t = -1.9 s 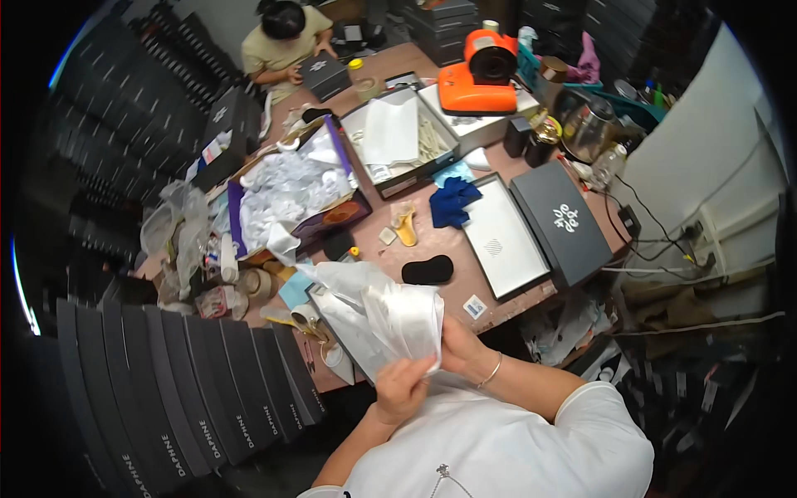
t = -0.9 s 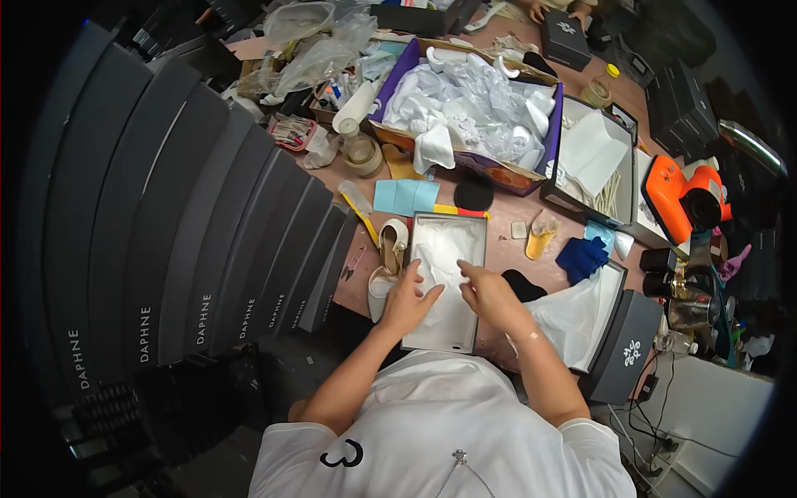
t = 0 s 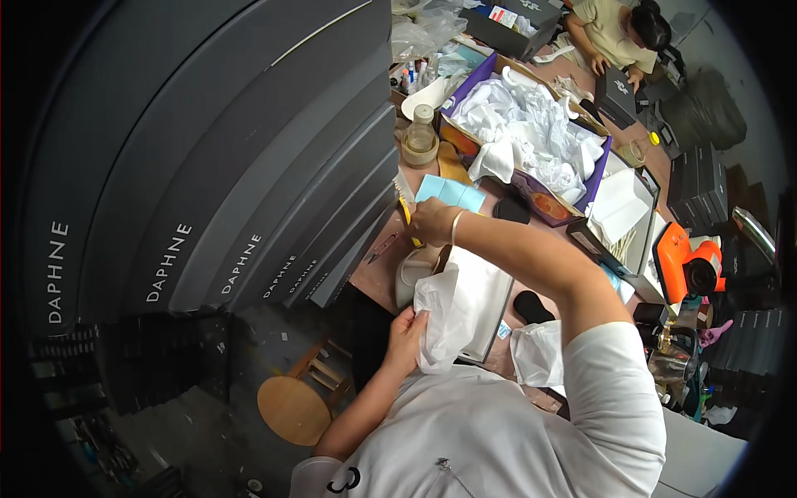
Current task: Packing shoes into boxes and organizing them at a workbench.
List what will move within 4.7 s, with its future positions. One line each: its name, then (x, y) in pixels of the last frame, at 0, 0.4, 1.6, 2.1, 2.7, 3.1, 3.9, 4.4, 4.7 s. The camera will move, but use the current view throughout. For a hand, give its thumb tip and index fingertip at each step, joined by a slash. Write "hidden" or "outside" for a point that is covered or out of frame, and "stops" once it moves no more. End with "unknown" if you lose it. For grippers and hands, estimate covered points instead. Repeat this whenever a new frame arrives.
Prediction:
white high-heeled shoe: (418, 263) (528, 278) (516, 341) (513, 343) (517, 346) (519, 348) (498, 304) (463, 312) (474, 311)
white dust bag: (447, 311) (397, 238) (470, 288) (471, 319) (503, 319) (520, 310) (523, 314) (492, 296) (499, 292)
left hand: (421, 311)/(428, 305) (421, 260)/(430, 250) (454, 298)/(465, 277) (475, 270)/(477, 260) (497, 303)/(494, 297) (498, 332)/(497, 323) (501, 388)/(512, 380) (429, 314)/(444, 296) (430, 308)/(449, 298)
right hand: (435, 237)/(429, 235) (554, 303)/(538, 295) (554, 369)/(508, 335) (562, 371)/(511, 346) (557, 364)/(515, 334) (551, 356)/(505, 324) (503, 311)/(491, 294) (455, 409)/(454, 349) (449, 413)/(460, 346)

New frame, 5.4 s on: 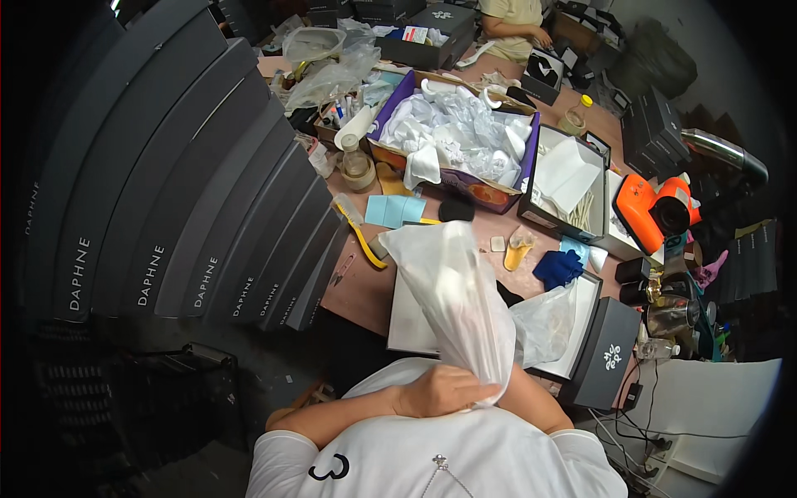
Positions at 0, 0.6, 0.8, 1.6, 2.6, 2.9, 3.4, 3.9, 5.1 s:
shoe wrapped in white dust bag: (544, 324) (544, 324) (544, 324) (544, 324) (544, 324) (544, 324) (544, 324) (544, 324) (547, 303)
white high-heeled shoe: (456, 286) (334, 217) (465, 275) (531, 328) (519, 318) (546, 312) (433, 293) (430, 295) hidden
white dust bag: (456, 299) (359, 246) (466, 264) (522, 327) (508, 324) (535, 320) (427, 300) (426, 301) hidden
white foam sheet: hidden hidden hidden (428, 283) (472, 287) (463, 287) (444, 286) (441, 280) (468, 270)
left hand: (468, 390)/(492, 374) (350, 277)/(331, 250) (445, 325)/(426, 286) (440, 305)/(420, 301) (445, 301)/(441, 286) (423, 297)/(408, 260) (368, 278)/(360, 246) (367, 275)/(361, 245) (468, 269)/(482, 282)
right hand: (451, 312)/(445, 282) (453, 306)/(435, 281) (519, 302)/(493, 282) (521, 338)/(522, 320) (511, 321)/(507, 315) (541, 322)/(539, 309) (425, 306)/(429, 299) (418, 314)/(427, 303) (522, 330)/(510, 319)

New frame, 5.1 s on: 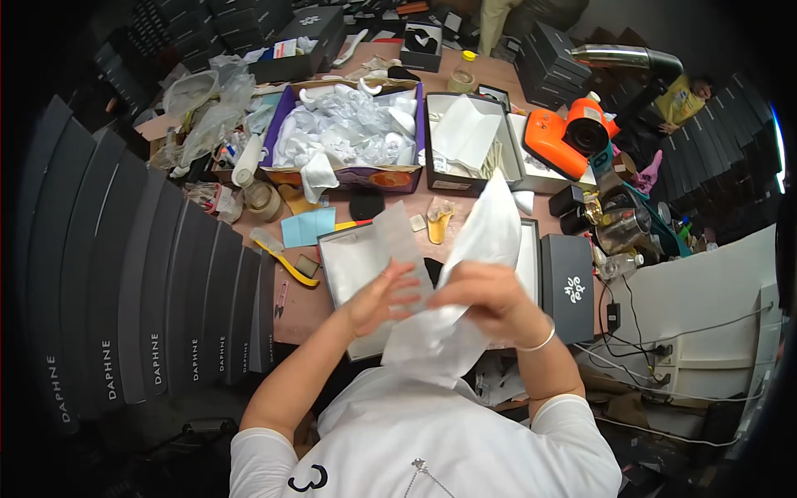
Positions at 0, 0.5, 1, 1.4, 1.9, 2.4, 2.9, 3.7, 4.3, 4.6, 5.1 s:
shoe wrapped in white dust bag: (473, 271) (310, 366) (349, 317) (365, 269) (366, 281) (366, 283) (367, 283) hidden hidden hidden hidden
gray shoebox base with white interior: (361, 286) (361, 286) (361, 286) (361, 286) (361, 286) (361, 286) (369, 291) (363, 298) (521, 296) (560, 304) (562, 307)
gray shoebox lid with white logo: (526, 265) (526, 265) (526, 265) (526, 265) (524, 274) (550, 284) (449, 252) (365, 289) (532, 285) (591, 296) (593, 304)
white foam sheet: (394, 261) (413, 271) (413, 271) (413, 271) (413, 271) (413, 271) hidden hidden hidden hidden hidden
left hand: (388, 262)/(411, 268) (305, 334)/(331, 324) (307, 286)/(310, 267) (365, 278)/(357, 273) (382, 295)/(358, 266) (377, 297)/(373, 278) (346, 305)/(330, 285) (334, 299)/(330, 298) (447, 340)/(455, 314) (436, 390)/(438, 376) (428, 399)/(422, 399)
right hand: (455, 307)/(435, 302) (372, 387)/(364, 390) (407, 300)/(379, 288) (378, 317)/(370, 292) (506, 298)/(511, 286) (573, 272)/(575, 269) (539, 288)/(530, 245) (394, 307)/(401, 306) (558, 322)/(556, 298) (613, 314)/(618, 305) (464, 427)/(458, 427)

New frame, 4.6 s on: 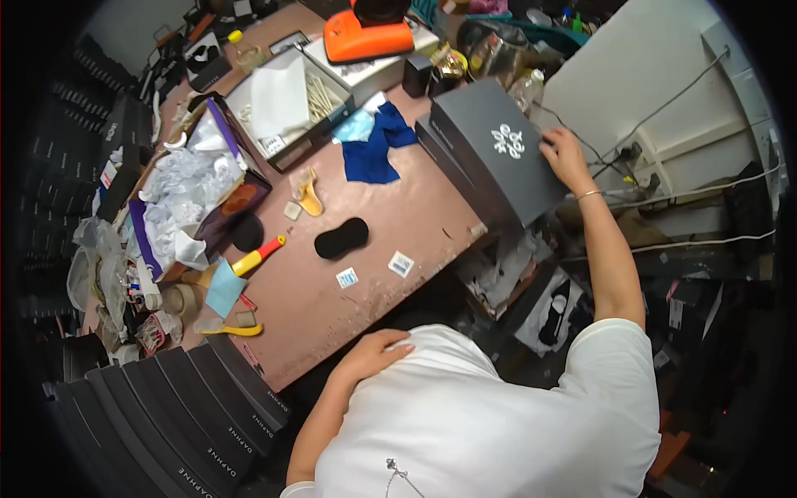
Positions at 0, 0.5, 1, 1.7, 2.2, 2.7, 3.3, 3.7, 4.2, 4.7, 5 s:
yellow binder clip: hidden hidden hidden (424, 339) (398, 317) (415, 293) (396, 303) (387, 232) (376, 241) stops
left hand: (408, 348)/(405, 331) (386, 375)/(384, 376) (412, 358)/(406, 346) (345, 381)/(339, 345) (368, 348)/(370, 315) (377, 330)/(380, 316) (383, 342)/(382, 323) (377, 355)/(376, 348) (391, 361)/(394, 352) (361, 321)/(358, 316) (363, 331)/(359, 316)
right hand: (539, 148)/(540, 135) (486, 342)/(482, 345) (460, 393)/(452, 403) (428, 296)/(434, 339) (413, 340)/(404, 303) (413, 333)/(420, 326) (394, 308)/(403, 287) (382, 241)/(387, 220) (388, 318)/(383, 309) (383, 309)/(383, 296) (396, 321)/(394, 306)

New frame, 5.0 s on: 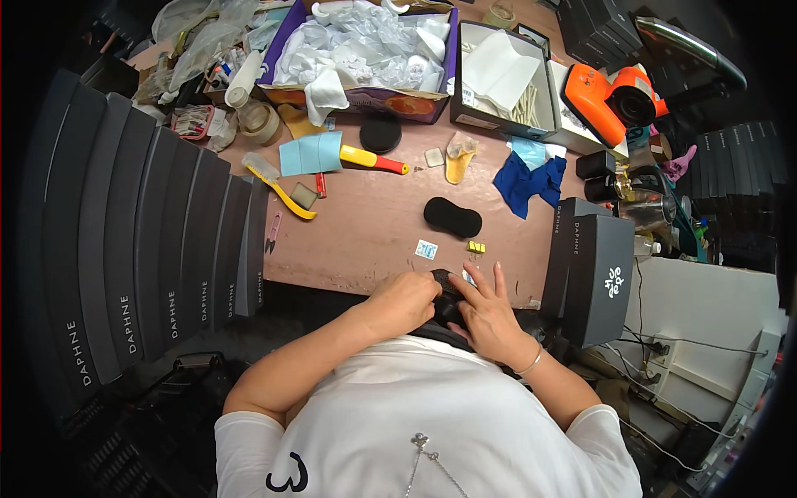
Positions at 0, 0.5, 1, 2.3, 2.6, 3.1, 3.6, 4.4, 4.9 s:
yellow binder clip: (476, 247) (476, 247) (476, 247) (476, 247) (469, 255) (458, 266) (486, 249) (484, 299) (467, 304)
black power bank: (450, 303) (473, 311) (495, 303) hidden hidden hidden hidden hidden hidden
left hand: (429, 309)/(432, 294) (448, 338)/(452, 303) (459, 372)/(456, 369) (414, 295)/(414, 284) (440, 319)/(441, 303) (440, 306)/(443, 295) (438, 293)/(441, 282) (447, 298)/(451, 285) (447, 301)/(450, 293)
right hand: (457, 323)/(464, 311) (491, 332)/(494, 311) (510, 314)/(512, 302) (488, 270)/(497, 267) (466, 252)/(469, 244) (464, 273)/(472, 262) (485, 250)/(486, 243) (482, 308)/(493, 289) (461, 313)/(476, 296)

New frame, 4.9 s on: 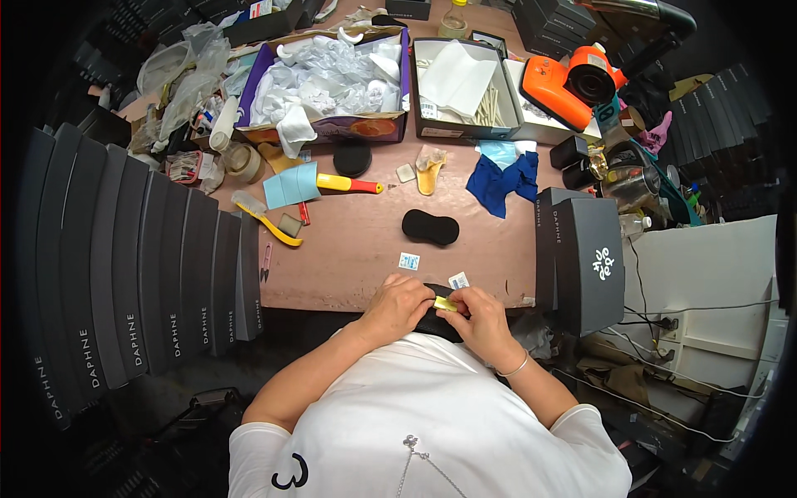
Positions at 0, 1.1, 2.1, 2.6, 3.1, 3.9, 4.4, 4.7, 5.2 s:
closed gray Daphne shoebox: hidden (59, 225) (95, 120) (210, 114) (339, 259) (356, 255) (327, 258) (309, 263) (296, 275)
left hand: (427, 304)/(430, 297) (456, 319)/(449, 317) (309, 368)/(311, 359) (338, 413)/(340, 396) (377, 420)/(379, 399) (300, 403)/(300, 385) (318, 288)/(313, 280) (316, 286)/(312, 278) (309, 293)/(304, 289)
right hand: (441, 314)/(454, 296) (485, 317)/(480, 315) unknown

